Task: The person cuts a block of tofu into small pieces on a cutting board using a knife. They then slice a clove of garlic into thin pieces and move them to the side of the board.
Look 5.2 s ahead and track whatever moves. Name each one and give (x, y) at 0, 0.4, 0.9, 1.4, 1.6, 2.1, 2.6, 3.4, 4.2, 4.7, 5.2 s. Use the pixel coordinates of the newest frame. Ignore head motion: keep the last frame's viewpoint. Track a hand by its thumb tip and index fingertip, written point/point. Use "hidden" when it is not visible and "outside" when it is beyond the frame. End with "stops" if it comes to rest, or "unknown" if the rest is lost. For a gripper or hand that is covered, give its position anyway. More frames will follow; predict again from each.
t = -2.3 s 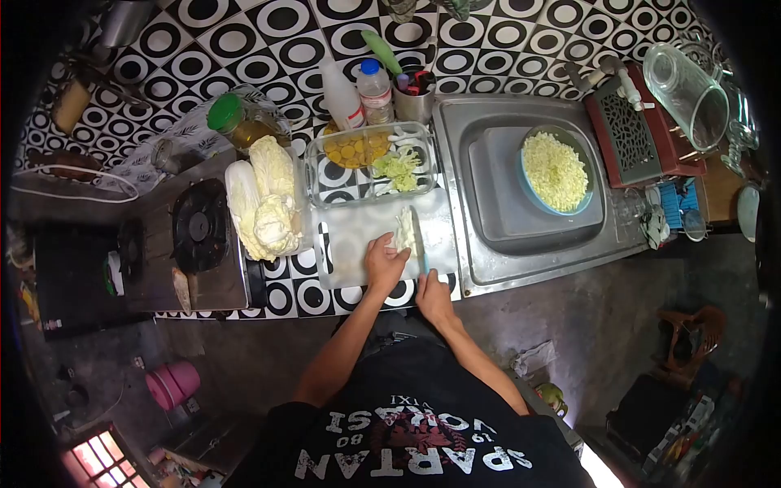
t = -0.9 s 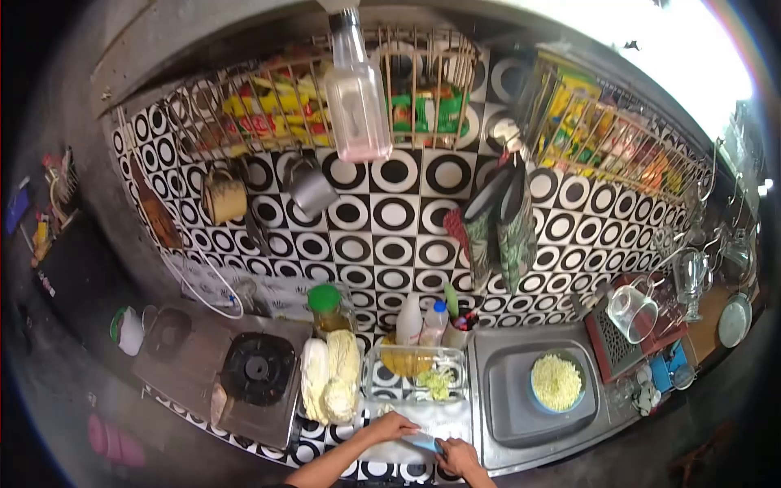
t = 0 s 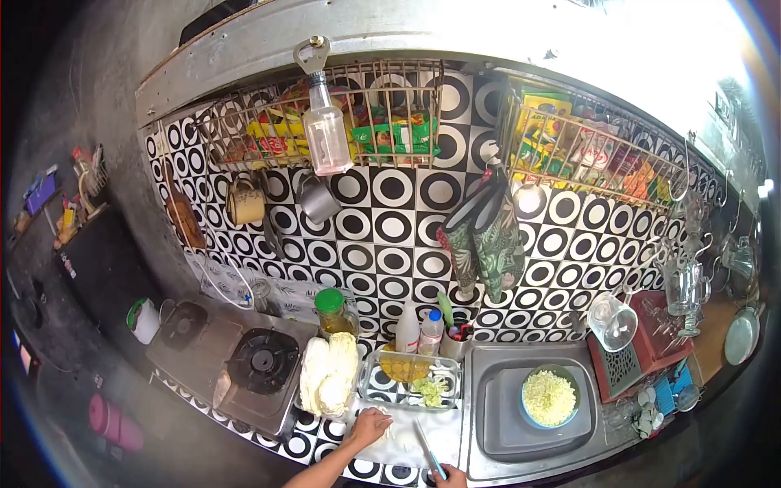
kitchen knife with blue handle: (430, 454) (436, 452) (430, 477) outside (428, 487) (428, 463) (405, 464) (430, 453) (428, 445) stops
small white cabbage strip: hidden (377, 449) (356, 465) outside outside (374, 471) (382, 448) (423, 444) stops
left hand: (392, 422)/(390, 416) (381, 454)/(378, 447) (361, 469)/(357, 464) outside/(341, 486) outside (373, 473)/(371, 469) (383, 452)/(380, 446) (422, 446)/(422, 444) stops
right hand: (433, 473)/(438, 465) (437, 474)/(439, 464) outside outside outside (427, 487)/(431, 476) (408, 487)/(410, 479) (432, 479)/(440, 458) (432, 476)/(437, 452) (428, 480)/(435, 456) (428, 471)/(435, 449)

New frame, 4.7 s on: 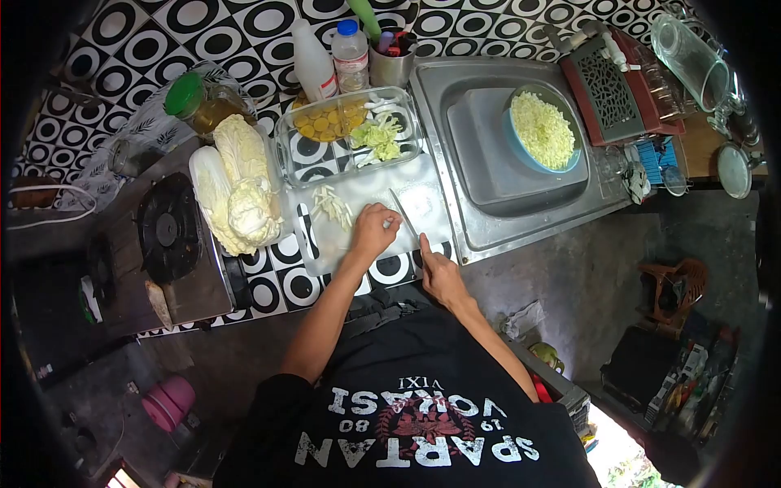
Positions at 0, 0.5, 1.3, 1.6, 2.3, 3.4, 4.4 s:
kitchen knife with blue handle: (409, 223) (404, 215) (400, 212) (409, 216) (402, 215) (396, 208) (406, 214)
left hand: (398, 221)/(397, 218) (397, 222)/(396, 219) (393, 222)/(394, 220) (395, 221)/(393, 218) (393, 223)/(395, 219) (391, 223)/(392, 219) (364, 224)/(362, 218)
right hand: (426, 269)/(423, 234) (421, 256)/(417, 222) (414, 254)/(411, 220) (426, 259)/(423, 225) (417, 258)/(415, 224) (413, 252)/(409, 215) (426, 255)/(420, 223)

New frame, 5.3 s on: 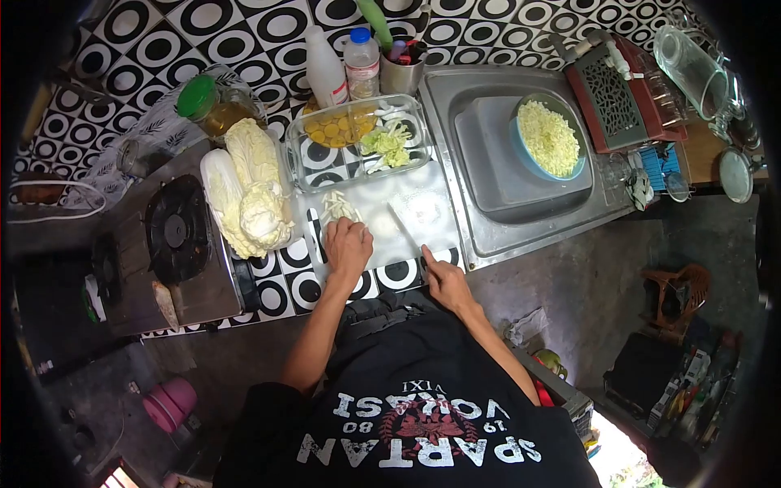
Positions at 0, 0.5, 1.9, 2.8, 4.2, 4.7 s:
kitchen knife with blue handle: (410, 235) (424, 233) (420, 231) (412, 221) (406, 215) (411, 223)
left hand: (369, 234)/(365, 231) (393, 230)/(388, 227) (400, 230)/(399, 225) stops
right hand: (433, 273)/(426, 245) (438, 269)/(435, 241) (433, 268)/(431, 240) (428, 260)/(425, 229) (420, 256)/(416, 222) (424, 267)/(422, 234)

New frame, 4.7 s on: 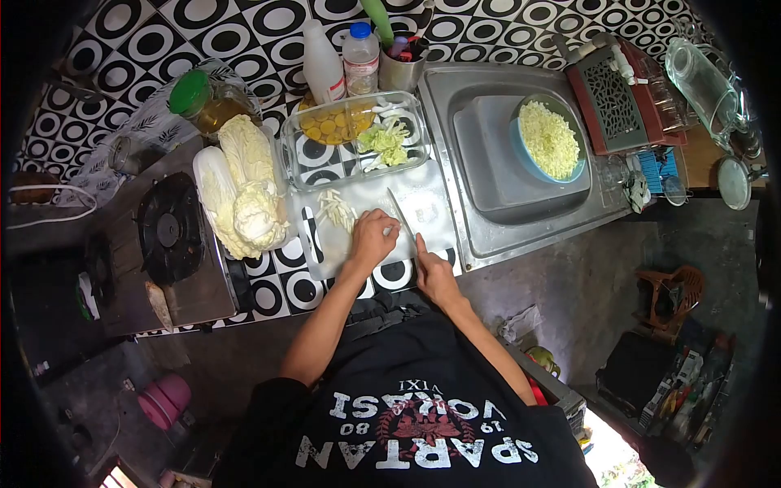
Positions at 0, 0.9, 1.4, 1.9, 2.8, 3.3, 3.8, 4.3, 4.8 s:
kitchen knife with blue handle: (408, 223) (403, 214) (404, 218) (406, 224) (399, 215) (397, 216) (402, 234) (408, 232) (424, 227)
small white cabbage strip: hidden hidden hidden hidden hidden hidden hidden (351, 224) (366, 218)
left hand: (395, 229)/(396, 225) (396, 229)/(397, 228) (396, 229)/(397, 227) (395, 229)/(396, 228) (394, 230)/(395, 227) (394, 230)/(395, 227) (365, 238)/(358, 229) (362, 223)/(352, 217) (364, 218)/(359, 217)
right hand: (420, 267)/(419, 234) (416, 253)/(412, 219) (417, 260)/(415, 228) (419, 266)/(417, 234) (412, 257)/(410, 223) (412, 258)/(408, 224) (425, 272)/(416, 242) (428, 273)/(422, 243) (436, 267)/(435, 238)

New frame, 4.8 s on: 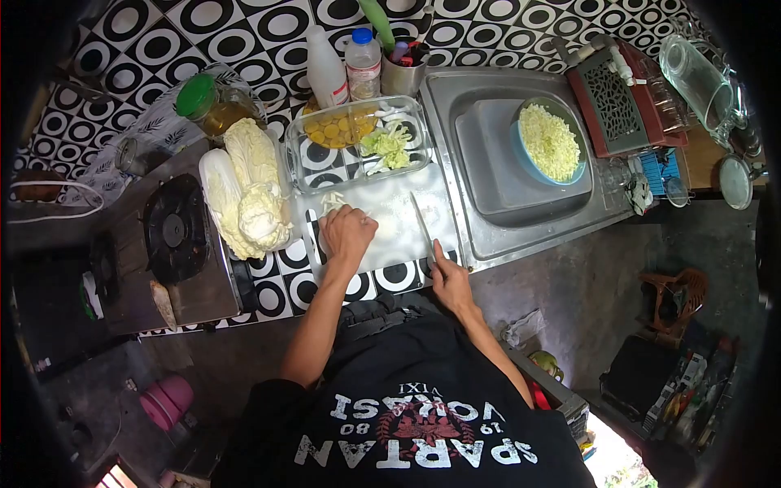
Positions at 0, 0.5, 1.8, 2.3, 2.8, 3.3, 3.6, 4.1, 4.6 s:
kitchen knife with blue handle: (426, 229) (420, 229) (406, 217) (409, 225) (407, 223) (402, 217) (406, 225) (402, 220) (400, 219)
small white cabbage strip: (369, 221) (402, 230) stops
left hand: (367, 220)/(362, 219) (402, 233)/(400, 231) (402, 236)/(403, 233) (400, 232)/(401, 229) stops
right hand: (437, 269)/(437, 240) (432, 268)/(432, 239) (419, 259)/(417, 225) (421, 267)/(420, 233) (421, 265)/(418, 231) (415, 256)/(412, 222) (419, 269)/(417, 234) (414, 262)/(412, 227) (412, 258)/(409, 224)

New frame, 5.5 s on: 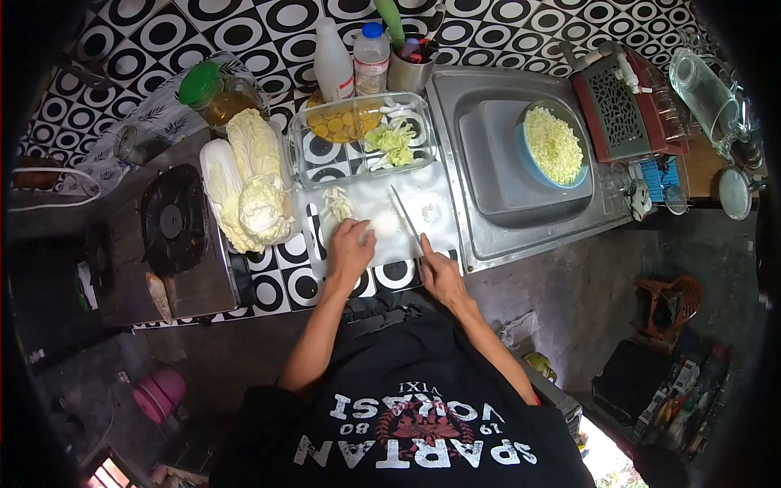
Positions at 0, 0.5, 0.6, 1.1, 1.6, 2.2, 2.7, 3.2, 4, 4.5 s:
small white cabbage strip: hidden (353, 234) (353, 234) (361, 225) (398, 227) stops
left hand: (370, 233)/(367, 223) (361, 234)/(352, 228) (360, 232)/(353, 228) (360, 230)/(357, 225) (396, 233)/(395, 228) stops
right hand: (427, 266)/(425, 233) (431, 272)/(427, 243) (430, 275)/(425, 246) (432, 274)/(431, 246) (426, 268)/(428, 240) (420, 261)/(417, 231) (419, 267)/(417, 233) (417, 264)/(415, 228) (418, 268)/(416, 234) (414, 259)/(410, 223)

